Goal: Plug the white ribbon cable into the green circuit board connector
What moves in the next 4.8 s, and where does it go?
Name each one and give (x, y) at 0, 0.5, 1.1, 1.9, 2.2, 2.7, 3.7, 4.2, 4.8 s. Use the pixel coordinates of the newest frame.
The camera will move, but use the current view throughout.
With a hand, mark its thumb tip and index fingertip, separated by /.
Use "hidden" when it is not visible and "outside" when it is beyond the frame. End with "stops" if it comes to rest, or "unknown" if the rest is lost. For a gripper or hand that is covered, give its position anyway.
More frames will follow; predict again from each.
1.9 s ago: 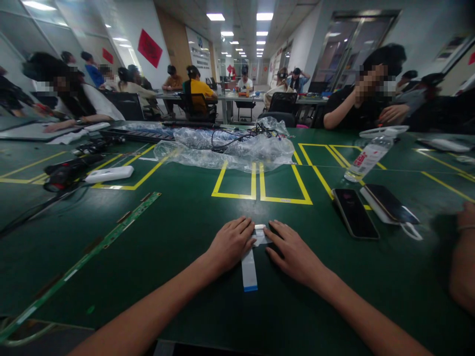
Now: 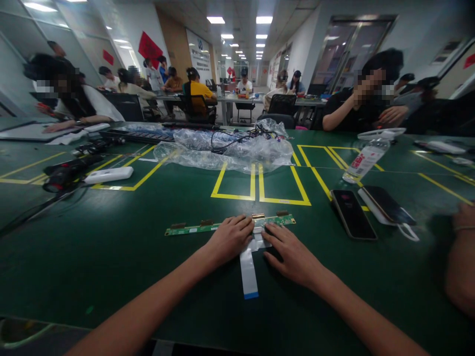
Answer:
white ribbon cable with blue tip: (247, 262) (246, 264) (246, 263) (235, 261) (237, 262) (238, 261) (126, 254) (128, 250) (227, 260)
long green circuit board: (231, 224) (230, 225) (224, 230) (226, 226) (229, 226) (230, 224) (90, 250) (79, 244) (79, 244)
left hand: (252, 237)/(257, 224) (251, 234)/(253, 230) (251, 232)/(252, 234) (247, 233)/(250, 234) (247, 233)/(251, 235) (250, 235)/(257, 231) (126, 237)/(120, 232) (123, 237)/(103, 230) (238, 240)/(244, 224)
right hand: (266, 256)/(260, 233) (265, 255)/(259, 233) (263, 254)/(258, 232) (264, 257)/(257, 236) (264, 257)/(258, 235) (269, 249)/(258, 231) (270, 242)/(260, 230) stops

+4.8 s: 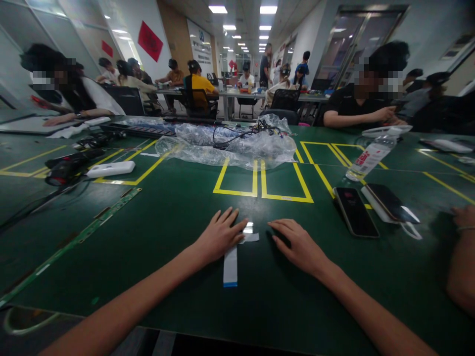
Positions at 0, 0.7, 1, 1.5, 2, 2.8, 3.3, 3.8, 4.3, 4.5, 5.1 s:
white ribbon cable with blue tip: (232, 254) (243, 253) (245, 254) (248, 251) (248, 251) (248, 251) (250, 253) (245, 251) stops
long green circuit board: (79, 238) (79, 238) (79, 238) (79, 238) (133, 229) (213, 214) (243, 216) stops
left hand: (242, 235)/(248, 220) (253, 235)/(256, 224) (254, 235)/(257, 222) (171, 218)/(165, 207) unknown
right hand: (275, 237)/(266, 224) (270, 245)/(263, 225) stops

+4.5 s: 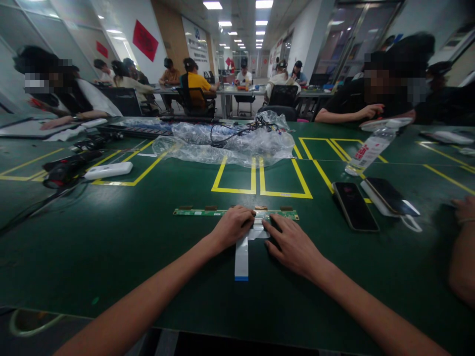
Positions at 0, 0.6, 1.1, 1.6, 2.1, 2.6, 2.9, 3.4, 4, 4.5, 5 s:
white ribbon cable with blue tip: (243, 248) (242, 248) (244, 248) (243, 247) (243, 247) (244, 247) (243, 247) (221, 254) (120, 251) (181, 251) (245, 249)
long green circuit board: (236, 214) (236, 214) (237, 213) (237, 215) (237, 213) (239, 213) (237, 212) (204, 221) (83, 244) (79, 241) (79, 241)
left hand: (253, 222)/(255, 223) (253, 222)/(256, 223) (253, 222)/(257, 223) (253, 222)/(255, 224) (252, 221)/(256, 222) (254, 221)/(256, 223) (255, 223)/(260, 218) (226, 231)/(231, 219) (118, 234)/(112, 234) (187, 229)/(188, 216) (258, 229)/(260, 218)
right hand: (267, 242)/(263, 221) (269, 240)/(263, 221) (268, 240)/(264, 221) (268, 240)/(263, 221) (269, 239)/(264, 221) (270, 240)/(264, 222) (269, 240)/(263, 220) (275, 235)/(268, 216) (271, 238)/(262, 224) stops

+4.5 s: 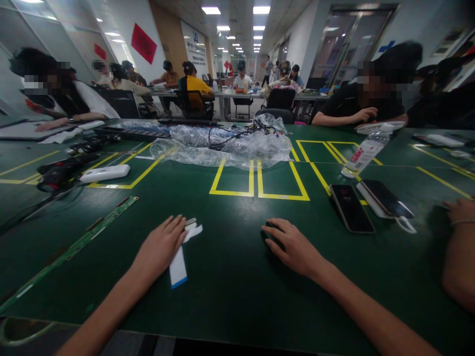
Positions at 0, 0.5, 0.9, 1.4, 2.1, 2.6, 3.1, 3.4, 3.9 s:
white ribbon cable with blue tip: (178, 255) (243, 252) (243, 255) (243, 255) (243, 255) (242, 256) stops
long green circuit board: (76, 248) (76, 248) (76, 248) (76, 248) (126, 246) (231, 217) (231, 218) (230, 219) (230, 221)
left hand: (184, 233)/(185, 220) (255, 233)/(258, 222) (253, 234)/(255, 223) (194, 223)/(189, 210) (171, 246)/(167, 230) (250, 230)/(256, 224) (249, 227)/(253, 225) stops

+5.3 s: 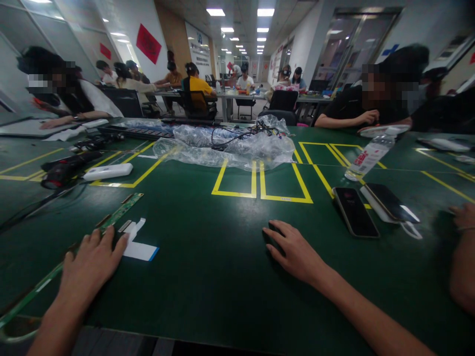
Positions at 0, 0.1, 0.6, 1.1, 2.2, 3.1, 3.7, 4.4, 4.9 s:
white ribbon cable with blue tip: (141, 246) (134, 246) (225, 262) (249, 260) (248, 260) (249, 264) (249, 264) (246, 263) (243, 259)
long green circuit board: (79, 252) (79, 252) (79, 252) (79, 252) (79, 252) (104, 261) (233, 220) stops

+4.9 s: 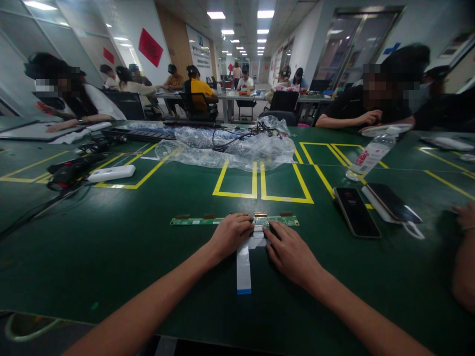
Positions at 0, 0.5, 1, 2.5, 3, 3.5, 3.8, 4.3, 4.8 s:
white ribbon cable with blue tip: (243, 258) (242, 259) (241, 260) (238, 248) (239, 246) (236, 256) (238, 270) (240, 270) (239, 274)
long green circuit board: (235, 222) (232, 225) (230, 225) (222, 194) (224, 189) (216, 202) (211, 231) (220, 235) (220, 241)
left hand: (253, 229)/(256, 228) (253, 229)/(257, 230) (251, 234)/(256, 230) (246, 226)/(254, 216) (246, 224)/(255, 214) (245, 233)/(254, 219) (247, 244)/(256, 231) (247, 247)/(256, 233) (249, 249)/(256, 235)

